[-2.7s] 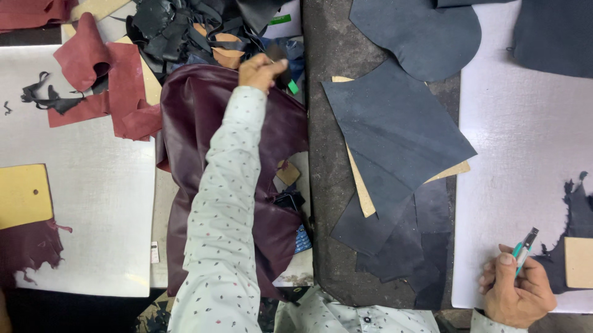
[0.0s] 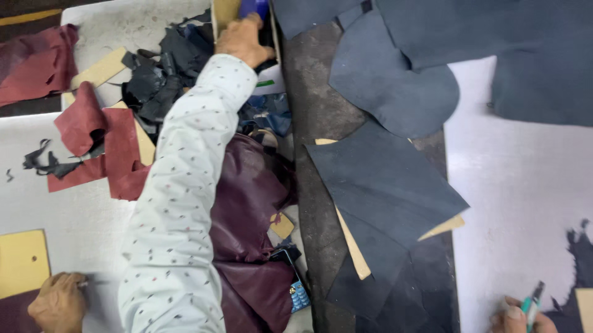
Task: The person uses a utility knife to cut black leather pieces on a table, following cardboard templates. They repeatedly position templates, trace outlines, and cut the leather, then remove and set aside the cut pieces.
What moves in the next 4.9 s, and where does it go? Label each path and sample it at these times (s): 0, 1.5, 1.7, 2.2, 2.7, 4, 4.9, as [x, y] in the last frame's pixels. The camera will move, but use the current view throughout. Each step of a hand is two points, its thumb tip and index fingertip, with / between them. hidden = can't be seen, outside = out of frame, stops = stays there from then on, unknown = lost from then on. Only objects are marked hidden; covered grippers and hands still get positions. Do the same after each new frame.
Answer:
teal utility knife: [532, 305] outside outside outside hidden outside outside
cardboard template marked Bx2: [586, 310] [586, 310] [586, 310] [586, 310] outside outside outside
left hand: [270, 53]/[252, 24] outside outside outside outside outside outside
right hand: [511, 305]/[505, 303] outside outside outside outside outside outside

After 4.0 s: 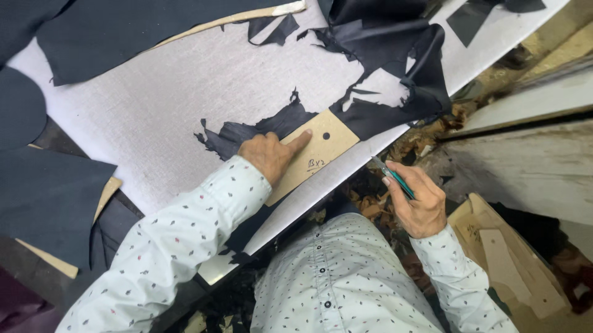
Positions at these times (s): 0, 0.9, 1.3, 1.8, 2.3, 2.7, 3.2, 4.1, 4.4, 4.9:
teal utility knife: [395, 177] [342, 155] [351, 157] [402, 163] [444, 118] [445, 119] [427, 124] [352, 165] stops
green blade case: hidden [210, 94] [237, 197] [235, 199] [236, 165] [221, 156] [209, 201] [220, 193] [220, 197] [222, 200]
cardboard template marked Bx2: [310, 153] [291, 161] [279, 159] [320, 163] [392, 62] [392, 61] [349, 101] [267, 147] [271, 148] [264, 150]
rectangular black leather piece: hidden hidden hidden [268, 141] [294, 152] [275, 153] [252, 167] stops
curled black leather offcut: [259, 128] [231, 96] [170, 96] stops
left hand: [276, 162]/[309, 131] [217, 102]/[208, 90] [250, 197]/[230, 165] [258, 197]/[234, 163] [252, 170]/[235, 161] [240, 162]/[230, 162] [230, 199]/[201, 186] [238, 199]/[217, 153] stops
right hand: [387, 177]/[392, 160] [327, 162]/[333, 138] [333, 155]/[340, 133] [380, 161]/[379, 158] [422, 108]/[427, 106] [424, 105]/[431, 102] [408, 114]/[403, 102] [340, 157]/[336, 141] stops

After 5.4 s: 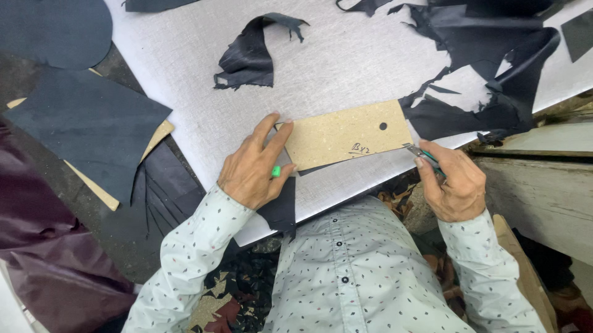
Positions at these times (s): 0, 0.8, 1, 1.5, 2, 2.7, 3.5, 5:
teal utility knife: [427, 159] [451, 152] [436, 151] [444, 154] [419, 184] [426, 162] [376, 189] [384, 127]
green blade case: [276, 171] [271, 155] [270, 150] [267, 140] [335, 167] [323, 167] [329, 199] [383, 165]
cardboard template marked Bx2: [347, 135] [351, 131] [351, 135] [306, 106] [276, 107] stops
rectangular black leather piece: [368, 154] [368, 154] [368, 154] [368, 154] [388, 139] [376, 141] [337, 142] [337, 142]
left hand: [293, 169]/[289, 126] [305, 146]/[345, 117] [306, 148]/[341, 123] [288, 157]/[276, 107] [348, 163]/[343, 145] [336, 155]/[328, 124] [357, 199]/[355, 191] [394, 151]/[392, 138]
right hand: [415, 157]/[424, 140] [379, 146]/[368, 140] [433, 154]/[438, 142] [432, 160]/[434, 135] [417, 169]/[409, 151] [428, 169]/[426, 172] [392, 170]/[360, 147] [391, 118]/[365, 127]

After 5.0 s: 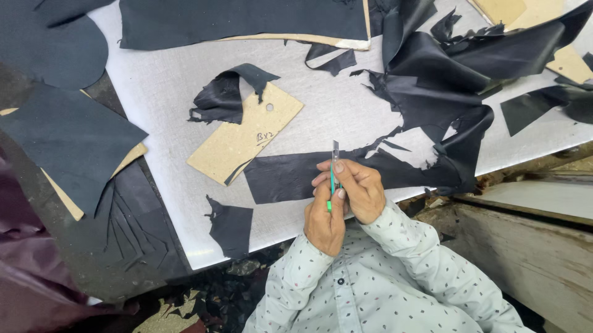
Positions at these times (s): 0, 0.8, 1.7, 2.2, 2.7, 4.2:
teal utility knife: [334, 172] [337, 163] [352, 130] [416, 171] [404, 171] [392, 173]
green blade case: [330, 205] [330, 194] [207, 164] [235, 172] [225, 163] [212, 191]
cardboard template marked Bx2: [246, 135] [246, 135] [260, 142] [342, 199] [328, 175] [279, 186]
rectangular black leather piece: [292, 177] [292, 177] [292, 177] [296, 173] [258, 171] [327, 206]
left hand: [339, 194]/[340, 183] [338, 177]/[343, 178] [233, 169]/[215, 144] [253, 167]/[234, 148] [249, 166]/[237, 154] [238, 184]/[228, 177]
right hand: [339, 166]/[320, 170] [343, 171]/[324, 161] [336, 142]/[342, 114] [393, 174]/[392, 168] [380, 176]/[381, 164] [388, 180]/[390, 161]

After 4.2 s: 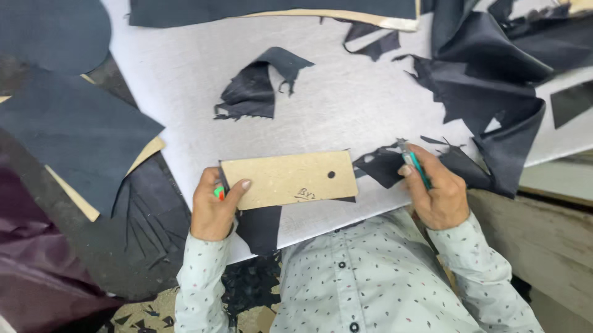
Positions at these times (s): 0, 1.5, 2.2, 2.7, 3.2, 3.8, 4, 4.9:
teal utility knife: [414, 164] [395, 153] [389, 154] [389, 160] [420, 132] [395, 197] [467, 185] outside
green blade case: [219, 191] [85, 299] [221, 233] [208, 174] [35, 271] hidden hidden hidden
cardboard template marked Bx2: [289, 179] [184, 193] [106, 144] stops
rectangular black leather piece: [341, 198] [188, 187] [71, 126] stops
large notched black leather piece: [510, 44] [510, 44] [510, 44] [510, 44] [510, 44] [510, 44] [510, 44] outside
left hand: [246, 182]/[234, 174] [92, 275]/[67, 247] [234, 227]/[234, 215] [204, 166]/[192, 137] [45, 267]/[26, 255] [235, 222]/[228, 198] [344, 189]/[337, 163] outside
right hand: [409, 171]/[411, 150] [374, 149]/[384, 135] [371, 148]/[375, 141] [373, 159]/[379, 145] [396, 125]/[405, 123] [388, 189]/[395, 177] [456, 173]/[469, 161] outside

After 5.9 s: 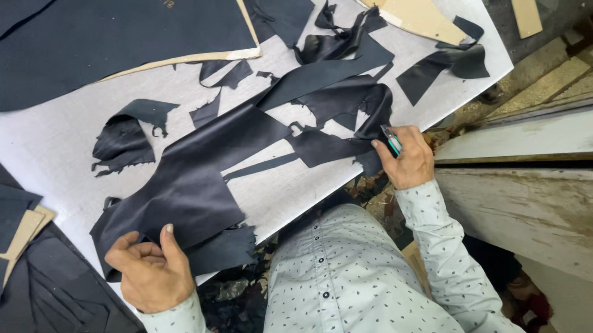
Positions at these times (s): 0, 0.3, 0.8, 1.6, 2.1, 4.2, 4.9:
teal utility knife: [393, 142] [403, 120] [510, 49] outside [474, 88] hidden [397, 191]
ragged black leather remnant: [347, 116] [355, 123] [423, 94] [466, 82] [376, 105] [390, 122] [364, 149]
large notched black leather piece: [195, 180] [196, 182] [209, 169] [239, 159] stops
left hand: [174, 229]/[140, 229] [323, 163]/[313, 141] [283, 82]/[268, 51] [395, 138]/[380, 134] [271, 155]/[270, 131] [346, 185]/[323, 178] [339, 175]/[337, 167]
right hand: [378, 142]/[394, 127] [391, 126]/[400, 108] [485, 47]/[491, 46] outside [452, 92]/[467, 72] [498, 14]/outside [390, 176]/[390, 174]

